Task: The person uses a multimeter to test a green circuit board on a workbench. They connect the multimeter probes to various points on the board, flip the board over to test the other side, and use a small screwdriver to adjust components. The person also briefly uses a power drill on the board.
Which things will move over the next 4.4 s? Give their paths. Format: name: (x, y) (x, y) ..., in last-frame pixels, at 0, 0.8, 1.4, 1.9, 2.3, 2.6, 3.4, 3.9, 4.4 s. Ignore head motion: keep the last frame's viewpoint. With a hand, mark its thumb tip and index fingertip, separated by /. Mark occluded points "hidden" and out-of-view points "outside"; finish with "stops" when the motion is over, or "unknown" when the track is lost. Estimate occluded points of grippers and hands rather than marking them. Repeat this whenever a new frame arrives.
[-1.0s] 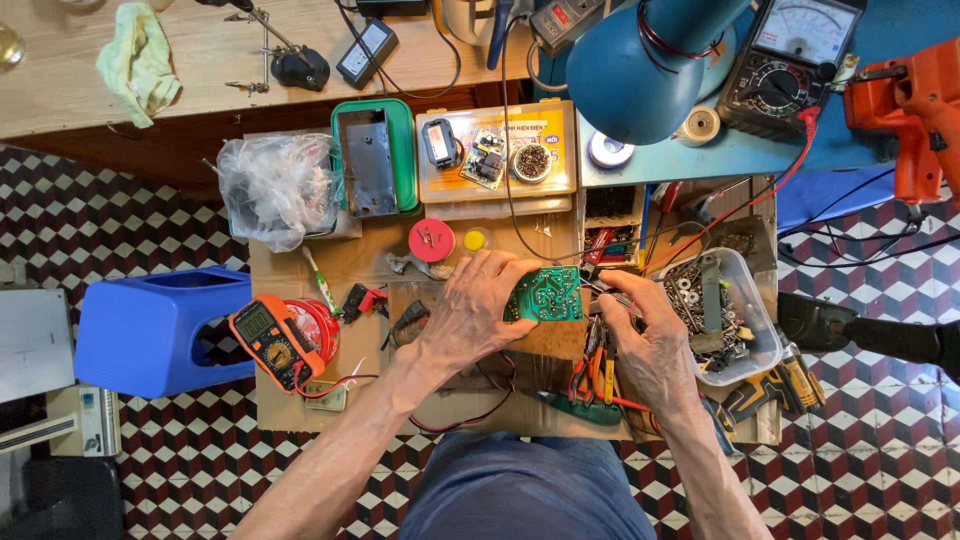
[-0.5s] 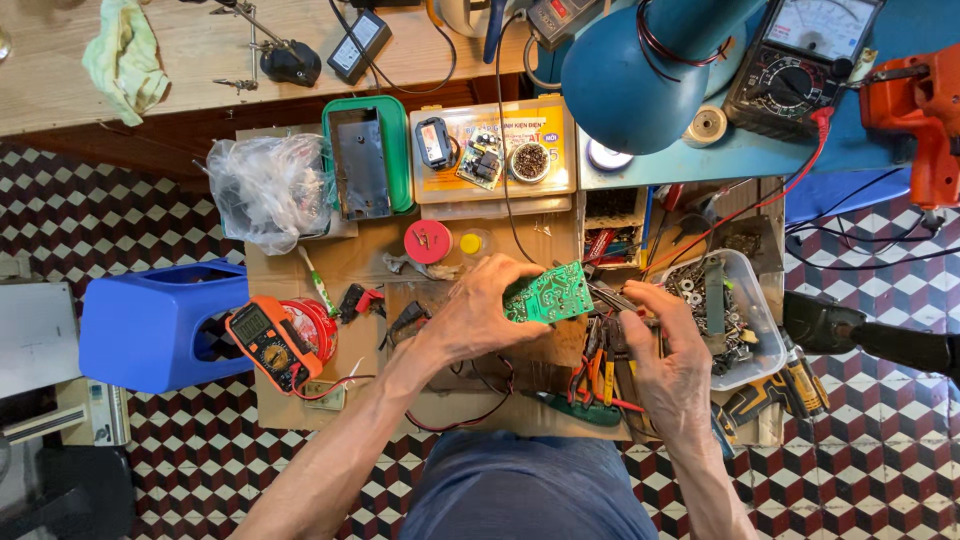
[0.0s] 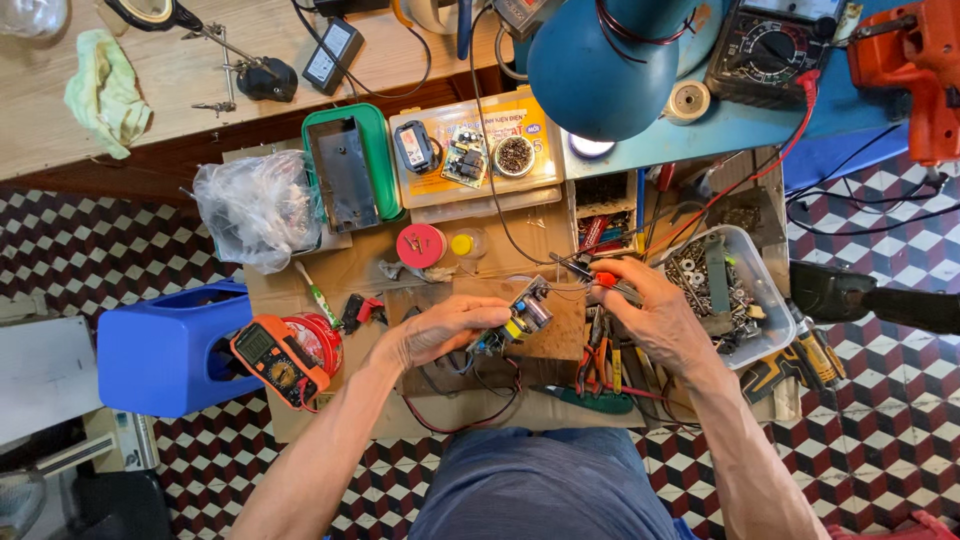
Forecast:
green circuit board with yellow transformer: (513, 320) (492, 318) (487, 317) (492, 315) (497, 311) (495, 310) (492, 321) (487, 329) (485, 326)
test lead with red and black alligator clips: (603, 279) (565, 262) (553, 269) (563, 286) (567, 284) (564, 283) (542, 281) (527, 266) (511, 269)
left hand: (501, 315)/(522, 317) (468, 298)/(506, 313) (462, 295)/(501, 305) (458, 291)/(490, 306) (502, 351)/(474, 291) (496, 347)/(467, 278) (505, 356)/(461, 295) stops
right hand: (597, 295)/(598, 262) (561, 269)/(552, 271) (540, 278)/(533, 270) (537, 293)/(536, 291) (539, 295)/(540, 295) (538, 293)/(538, 293) (527, 292)/(525, 288) (512, 273)/(516, 257) (500, 275)/(505, 260)

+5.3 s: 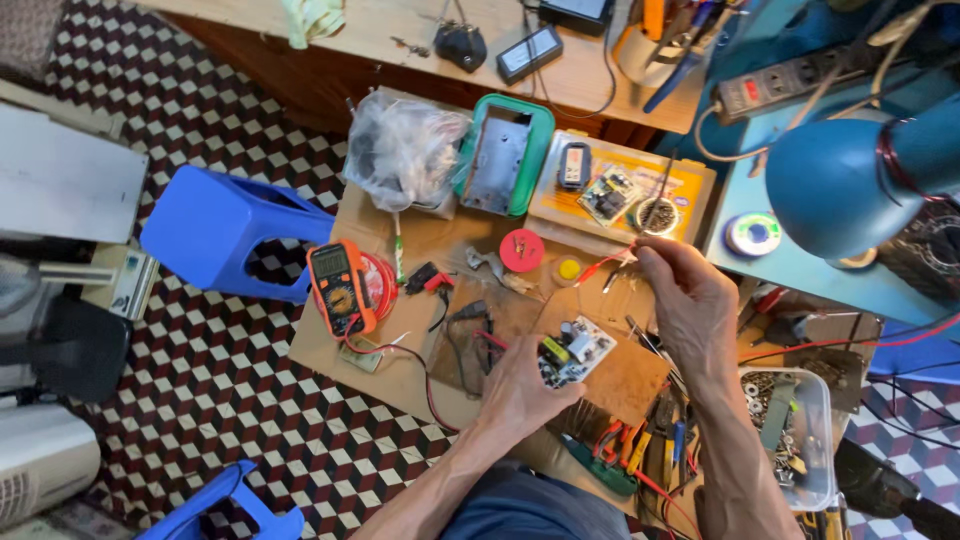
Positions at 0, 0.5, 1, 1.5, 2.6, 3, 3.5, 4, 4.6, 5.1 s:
green circuit board with yellow transformer: (574, 353) (559, 374) (563, 362) (573, 361) (574, 362) (575, 362) (576, 361) (578, 361) (569, 358) (566, 354)
black headlamp flashlight with white label: (574, 165) (554, 190) (599, 213) (730, 416) (702, 391) (697, 392) (689, 404) (681, 420) (657, 444) (678, 443)
left hand: (577, 389)/(545, 347) (561, 404)/(535, 356) (565, 396)/(539, 340) (579, 398)/(552, 339) (577, 399)/(554, 344) (578, 398)/(558, 342) (581, 399)/(559, 342) (576, 395)/(559, 339) (560, 390)/(554, 334) (562, 391)/(551, 334)
right hand: (643, 257)/(639, 245) (542, 198)/(587, 171) (616, 219)/(621, 198) (733, 423)/(740, 401) (657, 389)/(722, 357) (654, 391)/(716, 359) (645, 407)/(707, 375) (637, 425)/(696, 393) (611, 458)/(659, 418) (630, 451)/(695, 421)

